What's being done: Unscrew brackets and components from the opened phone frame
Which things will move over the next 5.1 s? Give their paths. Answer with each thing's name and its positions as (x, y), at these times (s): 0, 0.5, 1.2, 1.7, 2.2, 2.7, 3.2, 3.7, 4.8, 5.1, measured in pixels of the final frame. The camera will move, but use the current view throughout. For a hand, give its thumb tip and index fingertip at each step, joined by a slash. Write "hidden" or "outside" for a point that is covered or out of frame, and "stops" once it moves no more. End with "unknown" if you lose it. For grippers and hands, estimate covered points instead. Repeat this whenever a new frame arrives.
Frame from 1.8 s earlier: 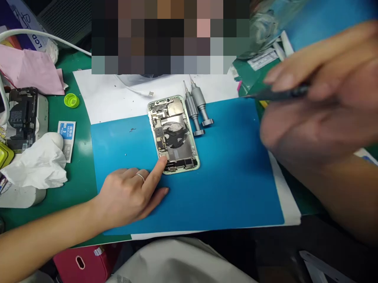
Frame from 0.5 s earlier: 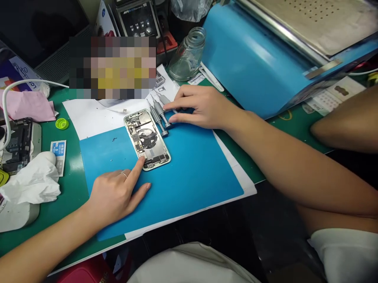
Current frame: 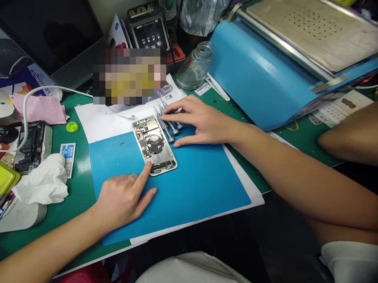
dark blue-gray precision screwdriver: (164, 126) (160, 123) (188, 158) (196, 149) (148, 164) (114, 165) (161, 144) (160, 146) (158, 150) (159, 152)
left hand: (154, 190)/(151, 164) (153, 190)/(149, 164) (154, 195)/(149, 168) (154, 195)/(149, 168) (160, 212)/(162, 189) (159, 214)/(156, 202) (138, 176)/(134, 173) (145, 178)/(147, 167) (144, 175)/(145, 176) (144, 176)/(145, 176)
right hand: (174, 146)/(160, 121) (170, 142)/(165, 140) (205, 156)/(195, 160) (202, 145)/(198, 130) (146, 170)/(133, 160) (116, 170)/(102, 161) (158, 153)/(166, 122) (160, 157)/(162, 122) (159, 157)/(158, 127) (159, 161)/(157, 129)

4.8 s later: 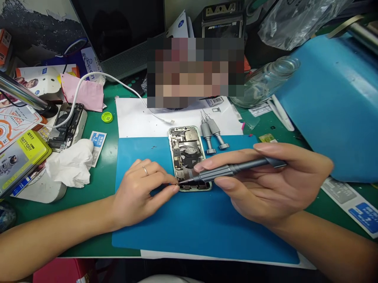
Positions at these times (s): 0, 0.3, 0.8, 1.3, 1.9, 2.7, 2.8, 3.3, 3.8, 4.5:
dark blue-gray precision screwdriver: (232, 170) (229, 172) (227, 172) (224, 172) stops
right hand: (213, 174)/(259, 144) (209, 178)/(251, 145) (207, 179)/(249, 148) (206, 180)/(245, 147) (205, 181)/(246, 147) (205, 182)/(247, 149) (204, 182)/(245, 149) (204, 183)/(245, 150) (203, 183)/(245, 147) (203, 183)/(242, 150)

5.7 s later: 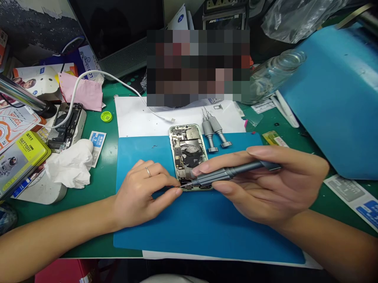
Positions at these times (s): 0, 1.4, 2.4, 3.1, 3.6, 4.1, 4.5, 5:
left hand: (181, 189)/(180, 190) (182, 190)/(181, 190) (183, 190)/(181, 188) (183, 190)/(181, 188) (183, 190)/(181, 187) (183, 192)/(180, 182) (182, 190)/(179, 183) (183, 207)/(184, 194)

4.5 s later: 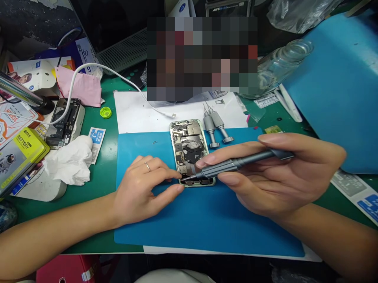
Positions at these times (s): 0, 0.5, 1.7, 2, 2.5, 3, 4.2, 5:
dark blue-gray precision screwdriver: (236, 164) hidden (205, 174) (202, 178) (218, 173) (225, 178) stops
left hand: (183, 186)/(180, 179) (184, 203)/(185, 190) (184, 201)/(183, 174) (184, 200)/(182, 174) (184, 195)/(184, 174) (183, 190)/(181, 184) (183, 193)/(180, 187) (183, 193)/(182, 186)

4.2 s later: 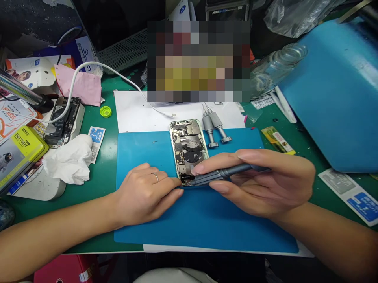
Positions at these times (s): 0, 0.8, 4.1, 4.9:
dark blue-gray precision screwdriver: (224, 174) (224, 173) (240, 150) (239, 148)
right hand: (208, 183)/(242, 154) (210, 184)/(245, 152) (218, 163)/(250, 128) (215, 160)/(256, 118)

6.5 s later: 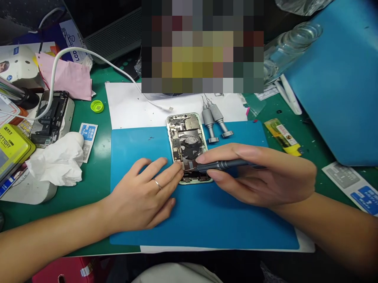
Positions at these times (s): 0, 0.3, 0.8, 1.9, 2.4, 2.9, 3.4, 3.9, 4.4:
dark blue-gray precision screwdriver: (222, 165) (218, 165) hidden (199, 177) (201, 177) (197, 176) (199, 175) (196, 179) (197, 178)
left hand: (174, 197)/(183, 173) (174, 197)/(184, 173) (176, 199)/(183, 173) (171, 197)/(180, 177) stops

